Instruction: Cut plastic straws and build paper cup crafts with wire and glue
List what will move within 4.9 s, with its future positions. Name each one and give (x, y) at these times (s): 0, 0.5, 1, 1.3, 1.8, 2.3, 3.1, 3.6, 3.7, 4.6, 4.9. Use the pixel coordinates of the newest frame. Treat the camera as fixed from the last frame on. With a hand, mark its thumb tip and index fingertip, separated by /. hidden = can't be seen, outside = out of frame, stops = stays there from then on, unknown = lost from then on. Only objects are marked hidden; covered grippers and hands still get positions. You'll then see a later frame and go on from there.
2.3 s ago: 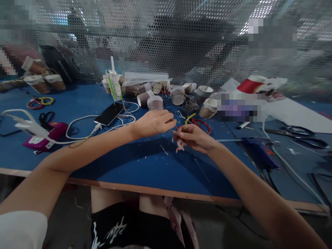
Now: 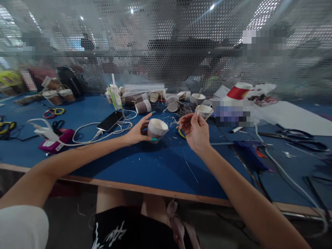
twine-wrapped paper cup with white trim: (157, 130) (154, 135) (147, 133) (148, 134) (148, 134) (150, 133) (140, 131) (141, 136) (142, 136) stops
short piece of twine-like wire: (175, 118) (165, 114) (163, 115) (162, 114) (161, 117) (162, 127) (161, 127) (163, 132) stops
left hand: (153, 139)/(153, 113) (154, 154)/(154, 118) (148, 135)/(153, 131) (153, 131)/(154, 131) (151, 133)/(157, 129) (151, 142)/(153, 137) (142, 144)/(152, 118) (139, 144)/(156, 129) (140, 145)/(157, 130) (141, 139)/(154, 127) (142, 139)/(155, 126)
right hand: (193, 110)/(185, 119) (173, 122)/(171, 130) (173, 120)/(170, 129) (171, 121)/(168, 129) (169, 122)/(166, 129) (172, 125)/(167, 125) (164, 132)/(165, 140) (162, 139)/(170, 146) (162, 139)/(171, 146) (155, 143)/(164, 151) (158, 144)/(166, 149)

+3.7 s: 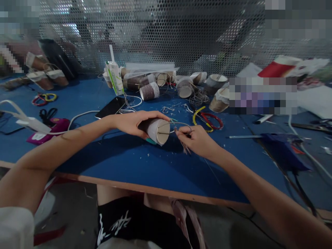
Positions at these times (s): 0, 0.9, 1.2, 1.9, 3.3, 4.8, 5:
twine-wrapped paper cup with white trim: (157, 131) (155, 126) (155, 127) (156, 132) (162, 124) (168, 120) (168, 120)
short piece of twine-like wire: (179, 124) (178, 120) (178, 121) (177, 144) (153, 156) (167, 130) (167, 129)
left hand: (149, 139)/(171, 121) (150, 131)/(165, 117) (151, 132)/(167, 116) (151, 141)/(165, 119) (148, 154)/(149, 140) (165, 141)/(166, 143) (165, 140)/(165, 141)
right hand: (176, 132)/(188, 141) (168, 137)/(178, 146) (171, 138)/(180, 143) (186, 155)/(184, 144) (167, 134)/(165, 108) (173, 125)/(170, 105) (173, 125)/(170, 106)

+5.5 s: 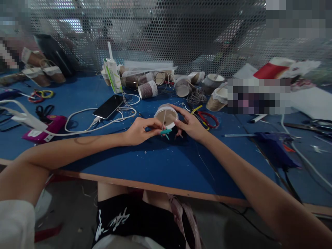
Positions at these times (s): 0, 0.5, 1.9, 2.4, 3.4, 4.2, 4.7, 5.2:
short piece of twine-like wire: (164, 122) (169, 115) (165, 135) (169, 133) (177, 145) (189, 148) (179, 138) (182, 140)
left hand: (164, 131)/(164, 130) (160, 116)/(161, 114) (163, 149)/(169, 143) (166, 146)/(169, 142) (164, 138)/(178, 128) (166, 134)/(174, 114) (167, 133)/(175, 109) (168, 131)/(176, 109)
right hand: (171, 120)/(168, 104) (173, 114)/(170, 105) (167, 128)/(166, 105) (164, 130)/(163, 107) (167, 127)/(168, 104) (179, 130)/(188, 134) (175, 120)/(178, 116) (183, 120)/(184, 124)

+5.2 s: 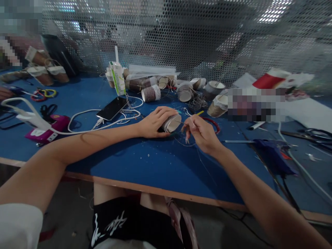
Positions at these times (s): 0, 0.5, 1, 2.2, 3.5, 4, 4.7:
short piece of twine-like wire: (185, 145) (184, 144) (181, 142) (182, 141) (173, 145) (174, 145) (173, 141)
left hand: (171, 135)/(179, 114) (168, 136)/(179, 116) (169, 134)/(178, 116) (168, 137)/(179, 117) (161, 147)/(166, 132) (171, 149)/(171, 134) (172, 144)/(170, 142)
right hand: (187, 125)/(186, 129) (185, 121)/(187, 118) (179, 117)/(182, 115) (181, 126)/(195, 138) (177, 127)/(186, 144) (179, 126)/(180, 145) (182, 122)/(181, 141)

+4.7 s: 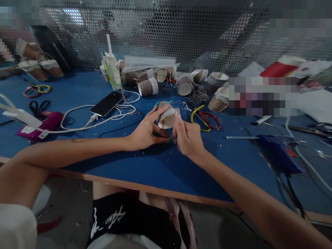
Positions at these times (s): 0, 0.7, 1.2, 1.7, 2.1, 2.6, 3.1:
short piece of twine-like wire: (169, 137) (165, 135) (164, 136) (164, 134) (165, 133) (164, 131) (165, 135)
left hand: (168, 140)/(167, 138) (160, 140)/(160, 135) (161, 142)/(166, 107) (162, 142)/(164, 103) (161, 141)/(166, 129) (161, 137)/(162, 133) (160, 139)/(159, 139)
right hand: (178, 116)/(178, 137) (170, 121)/(167, 119) (168, 121)/(164, 117) (177, 128)/(178, 108) (166, 130)/(164, 106) (169, 123)/(165, 105) (174, 130)/(167, 103)

